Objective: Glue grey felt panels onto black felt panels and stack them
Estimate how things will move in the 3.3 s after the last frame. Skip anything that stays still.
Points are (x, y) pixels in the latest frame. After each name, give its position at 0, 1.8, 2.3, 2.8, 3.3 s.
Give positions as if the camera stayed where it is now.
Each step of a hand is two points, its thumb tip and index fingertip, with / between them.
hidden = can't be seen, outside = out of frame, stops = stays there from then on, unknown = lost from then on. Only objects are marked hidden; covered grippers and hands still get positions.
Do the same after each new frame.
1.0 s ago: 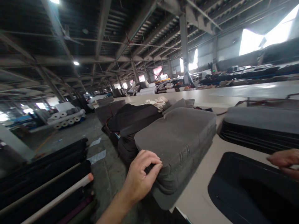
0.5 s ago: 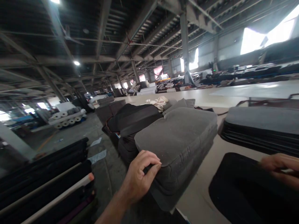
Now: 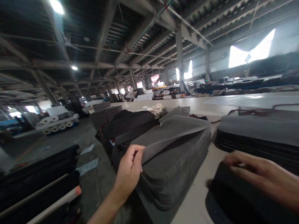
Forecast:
grey felt panel: (172, 132) (172, 146) (172, 135) outside outside

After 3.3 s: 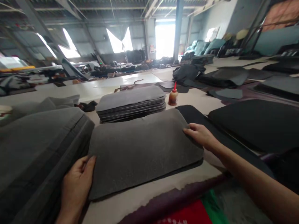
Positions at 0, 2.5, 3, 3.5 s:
grey felt panel: (145, 149) (147, 156) (150, 154) (150, 151)
left hand: (95, 157)/(94, 158) (96, 162)/(95, 156) (99, 166)/(99, 158) (145, 163)/(143, 149)

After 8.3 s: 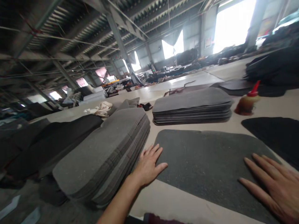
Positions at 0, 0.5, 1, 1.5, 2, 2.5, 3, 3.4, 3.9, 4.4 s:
left hand: (166, 164)/(163, 149) (170, 139)/(163, 132) (170, 154)/(172, 145) (202, 154)/(202, 141) (202, 152)/(189, 134) (167, 140)/(159, 134) (163, 201)/(163, 173) (153, 169)/(152, 156) (160, 149)/(157, 139) (166, 148)/(159, 138)

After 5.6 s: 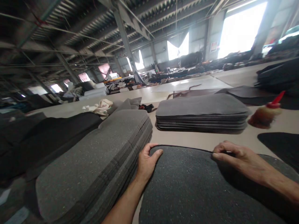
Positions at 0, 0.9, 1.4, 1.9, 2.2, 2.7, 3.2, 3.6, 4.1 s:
left hand: (161, 150)/(158, 146) (163, 153)/(163, 149) (163, 154)/(164, 151) (164, 155)/(165, 153) (162, 152)/(163, 148) (163, 153)/(163, 155) (164, 153)/(163, 153) (163, 152)/(163, 153) (163, 151)/(163, 154)
right hand: (213, 154)/(216, 158) (182, 153)/(180, 153) (176, 152)/(175, 151) (175, 152)/(177, 154) (175, 152)/(176, 156) (177, 155)/(177, 158) (175, 153)/(176, 155) (174, 151)/(176, 154) (174, 150)/(176, 153)

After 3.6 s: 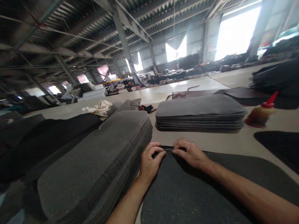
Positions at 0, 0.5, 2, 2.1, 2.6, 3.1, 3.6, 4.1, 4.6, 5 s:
left hand: (163, 151)/(164, 152) (163, 151)/(163, 153) (162, 151)/(162, 149) (162, 150)/(162, 149) (161, 149)/(162, 152) (159, 146)/(159, 148) (158, 150)/(157, 146) (176, 176)/(179, 165) (179, 174)/(175, 154) (177, 172)/(175, 154)
right hand: (174, 150)/(176, 153) (174, 149)/(177, 152) (173, 148)/(176, 153) (173, 148)/(176, 152) (173, 148)/(176, 153) (170, 146)/(173, 150) (178, 151)/(176, 150) (185, 174)/(177, 161) (184, 174)/(179, 160) (190, 193)/(184, 165)

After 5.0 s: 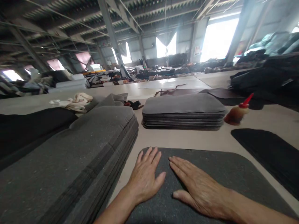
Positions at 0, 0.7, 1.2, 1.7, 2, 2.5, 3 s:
left hand: (162, 173)/(161, 153) (174, 193)/(178, 174) outside/(207, 215) outside/(207, 214) outside/(208, 215) outside/(207, 214) outside/(207, 214)
right hand: (174, 195)/(170, 165) (206, 201)/(196, 179) (192, 171)/(189, 158) (196, 159)/(190, 150) (209, 173)/(204, 165) (199, 162)/(197, 160) (189, 153)/(189, 151)

